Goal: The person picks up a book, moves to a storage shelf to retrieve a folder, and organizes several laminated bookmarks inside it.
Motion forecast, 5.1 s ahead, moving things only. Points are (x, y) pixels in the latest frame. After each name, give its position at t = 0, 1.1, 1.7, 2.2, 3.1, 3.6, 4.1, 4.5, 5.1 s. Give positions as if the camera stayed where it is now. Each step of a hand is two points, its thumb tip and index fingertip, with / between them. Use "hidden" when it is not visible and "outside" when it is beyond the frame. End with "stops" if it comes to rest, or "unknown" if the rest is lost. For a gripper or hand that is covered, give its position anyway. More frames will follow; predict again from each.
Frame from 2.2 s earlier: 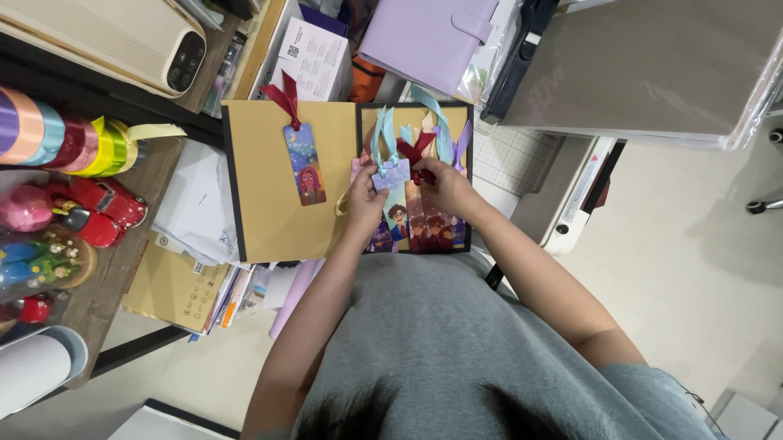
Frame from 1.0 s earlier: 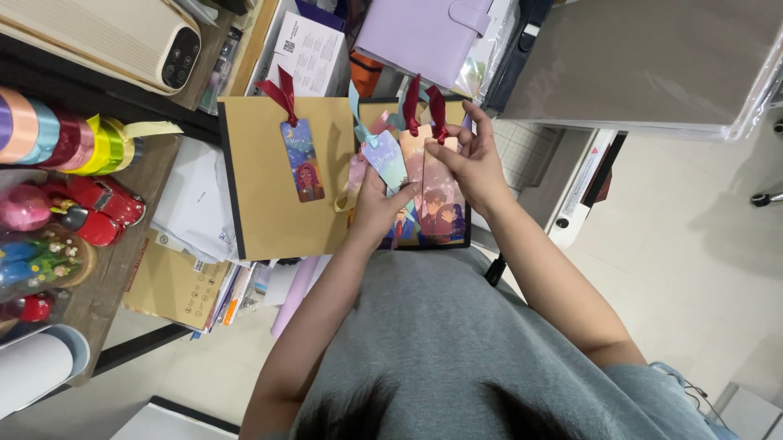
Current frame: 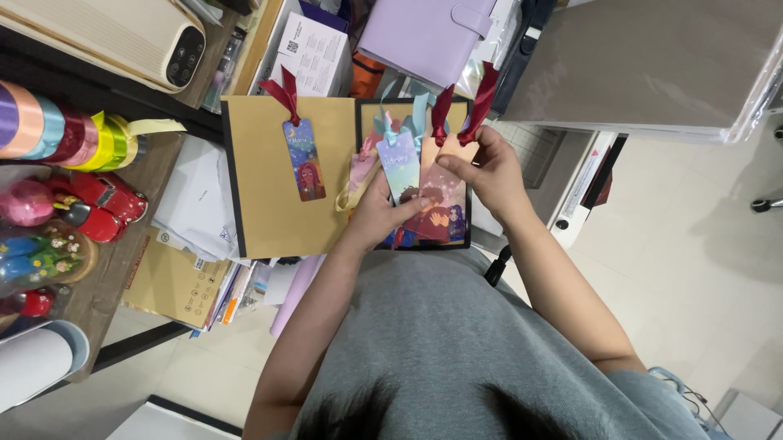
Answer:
blue bookmark with red ribbon: (303, 160) (303, 160) (303, 160) (310, 158) (319, 177) (321, 181) (358, 169) (319, 167) (313, 168)
bunch of orange-maroon bookmarks with red ribbons: (440, 186) (438, 165) (428, 180) (443, 180) (434, 186) (433, 189) (437, 186) (445, 181) (444, 178)
bunch of lilac-green bookmarks with light blue ribbons: (400, 169) (388, 168) (396, 162) (419, 163) (409, 168) (407, 167) (411, 168) (421, 164) (416, 163)
left hand: (430, 200)/(413, 160) (399, 176)/(386, 153) (386, 155)/(383, 157) (326, 155)/(274, 120) (297, 172)/(307, 135) (299, 180)/(313, 134) (359, 168)/(342, 121) (333, 164)/(307, 132) (333, 162)/(307, 138)
right hand: (434, 160)/(459, 137) (444, 171)/(442, 156) (427, 191)/(426, 171) (440, 189)/(443, 170) (435, 197)/(435, 178) (433, 200)/(433, 182) (437, 194)/(439, 178) (444, 192)/(446, 174) (444, 185)/(447, 174)

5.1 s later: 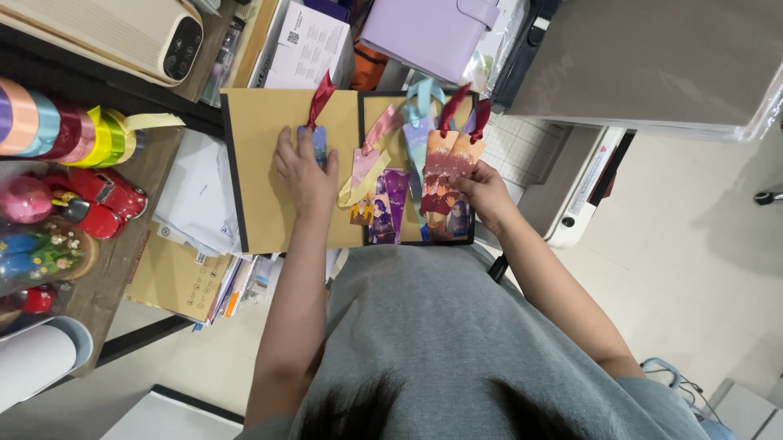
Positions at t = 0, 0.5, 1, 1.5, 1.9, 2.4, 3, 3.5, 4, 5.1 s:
bunch of orange-maroon bookmarks with red ribbons: (448, 172) (443, 171) (434, 176) (410, 180) (370, 173) (308, 160) (361, 178) (410, 188) (442, 156) (444, 178)
bunch of lilac-green bookmarks with light blue ribbons: (418, 156) (410, 156) (397, 164) (383, 166) (340, 154) (268, 151) (324, 161) (384, 170) (418, 170) (421, 174)
cream bookmark with purple ribbon: (460, 215) (460, 215) (460, 215) (459, 209) (459, 204) (461, 173) (435, 177) (440, 191) (455, 196) (445, 187)
left hand: (334, 155)/(307, 130) (388, 172)/(379, 161) (405, 186)/(392, 177) (406, 186)/(392, 165) (369, 175)/(350, 154) (308, 166)/(284, 147) (360, 184)/(341, 164) (409, 190)/(396, 176) (431, 191)/(417, 172) (441, 201)/(433, 203)
right hand: (447, 180)/(450, 168) (444, 179)/(448, 167) (435, 182)/(436, 165) (418, 193)/(421, 173) (458, 189)/(462, 155) (467, 156)/(470, 132) (446, 156)/(453, 115) (448, 169)/(453, 101) (459, 176)/(464, 99) (452, 164)/(452, 102)

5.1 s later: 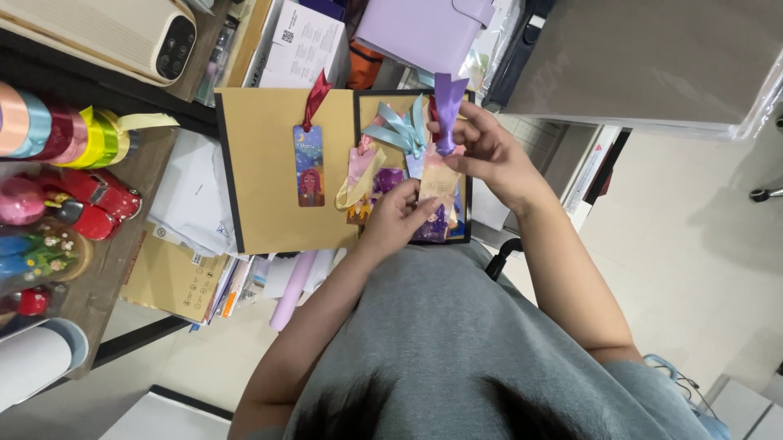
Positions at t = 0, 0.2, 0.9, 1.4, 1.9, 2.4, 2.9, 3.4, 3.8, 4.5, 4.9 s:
bunch of orange-maroon bookmarks with red ribbons: (441, 178) (442, 182) (437, 200) (432, 199) (424, 205) (419, 204) (416, 199) (409, 203) (395, 188) (380, 174) (376, 188)
bunch of lilac-green bookmarks with light blue ribbons: (415, 169) (415, 169) (415, 169) (417, 186) (438, 183) (434, 181) (437, 180) (428, 181) (420, 174) (412, 173) (415, 180)
cream bookmark with purple ribbon: (438, 192) (428, 196) (383, 194) (408, 222) stops
blue bookmark with light blue ribbon: hidden hidden hidden hidden (461, 207) (477, 177) (470, 185) (467, 213) stops
blue-orange bookmark with peach ribbon: (434, 202) (434, 202) (434, 202) (434, 202) (434, 202) (434, 202) (434, 202) (436, 204) (432, 205) (463, 170) (428, 179)
left hand: (438, 201)/(430, 202) (426, 207)/(414, 211) (385, 206)/(363, 182) (437, 200)/(405, 157) (424, 199)/(398, 150) (418, 198)/(396, 149) (412, 187)/(398, 154) (407, 188)/(398, 161) (398, 182)/(385, 161) (370, 160)/(358, 149) (371, 177)/(360, 168)
right hand: (449, 164)/(447, 102) (439, 130)/(436, 121) (441, 189)/(449, 152) (433, 178)/(431, 155) (452, 188)/(458, 162) (482, 152)/(485, 137) (469, 162)/(464, 134) (428, 180)/(430, 160) (431, 185)/(428, 163) (463, 148)/(457, 134) (422, 193)/(425, 158)

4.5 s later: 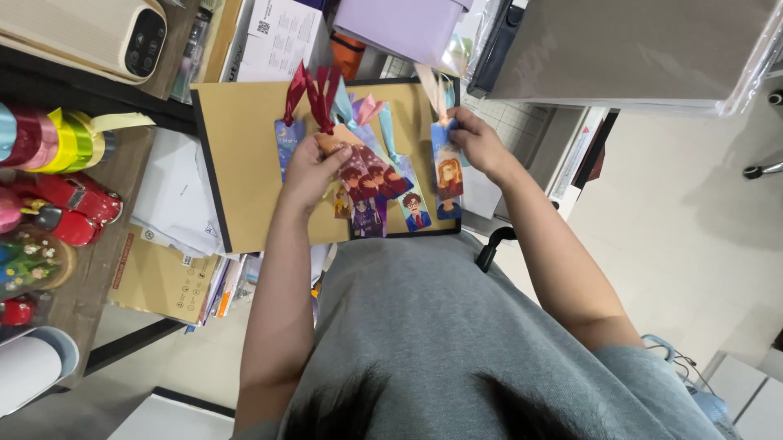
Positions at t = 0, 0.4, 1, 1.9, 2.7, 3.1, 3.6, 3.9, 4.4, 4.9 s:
bunch of orange-maroon bookmarks with red ribbons: (361, 167) (360, 181) (374, 187) (390, 181) (415, 213) stops
bunch of lilac-green bookmarks with light blue ribbons: (387, 165) (385, 172) (400, 175) (455, 157) (443, 166) (416, 152) (414, 156) (423, 145) (403, 156) (392, 168)
blue-orange bookmark with peach ribbon: (448, 160) (413, 170) (441, 177) (491, 163) (481, 173) (464, 165) (469, 183) (474, 180) (449, 190) (442, 182)
left hand: (351, 153)/(339, 142) (353, 171)/(341, 162) (367, 175)/(360, 163) (390, 167)/(370, 143) (428, 169)/(432, 158) (412, 161)/(402, 147) (407, 160)/(400, 149) (387, 157)/(391, 149) (411, 164)/(379, 139) (392, 178)/(367, 151)
right hand: (447, 138)/(441, 123) (408, 185)/(410, 149) (410, 155)/(412, 139) (456, 130)/(465, 111) (440, 142)/(447, 122) (429, 155)/(440, 140) (426, 164)/(432, 144) (449, 152)/(450, 125) (413, 168)/(422, 140) (436, 157)/(443, 132)

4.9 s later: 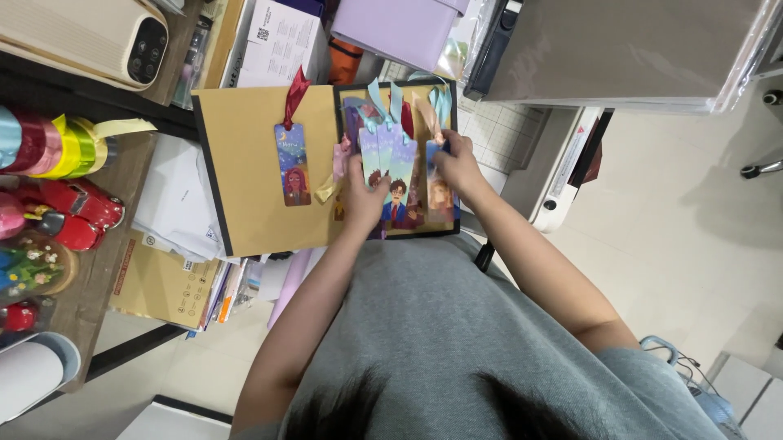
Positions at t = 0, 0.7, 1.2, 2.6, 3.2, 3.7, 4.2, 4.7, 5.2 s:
kraft cardboard folder box: (335, 166) (335, 166) (335, 166) (335, 166) (335, 166) (340, 163) (336, 168) (329, 172) (355, 169)
blue bookmark with red ribbon: (292, 165) (292, 165) (289, 167) (305, 157) (425, 189) stops
bunch of lilac-green bookmarks with light blue ribbons: (389, 169) (402, 185) (394, 194) (394, 194) (386, 191) (372, 188) stops
left hand: (389, 178)/(365, 153) (396, 184)/(371, 153) (348, 199)/(320, 176) (314, 178)/(278, 154) (387, 204)/(366, 170) (234, 235)/(202, 226) (225, 234)/(209, 230) (247, 238)/(241, 240) (314, 239)/(299, 239)
right hand: (433, 157)/(439, 134) (441, 175)/(448, 142) (436, 178)/(437, 141) (368, 190)/(362, 168) (432, 180)/(435, 130) (463, 164)/(467, 133) (443, 136)/(441, 125) (359, 214)/(359, 198) (348, 208)/(342, 159)

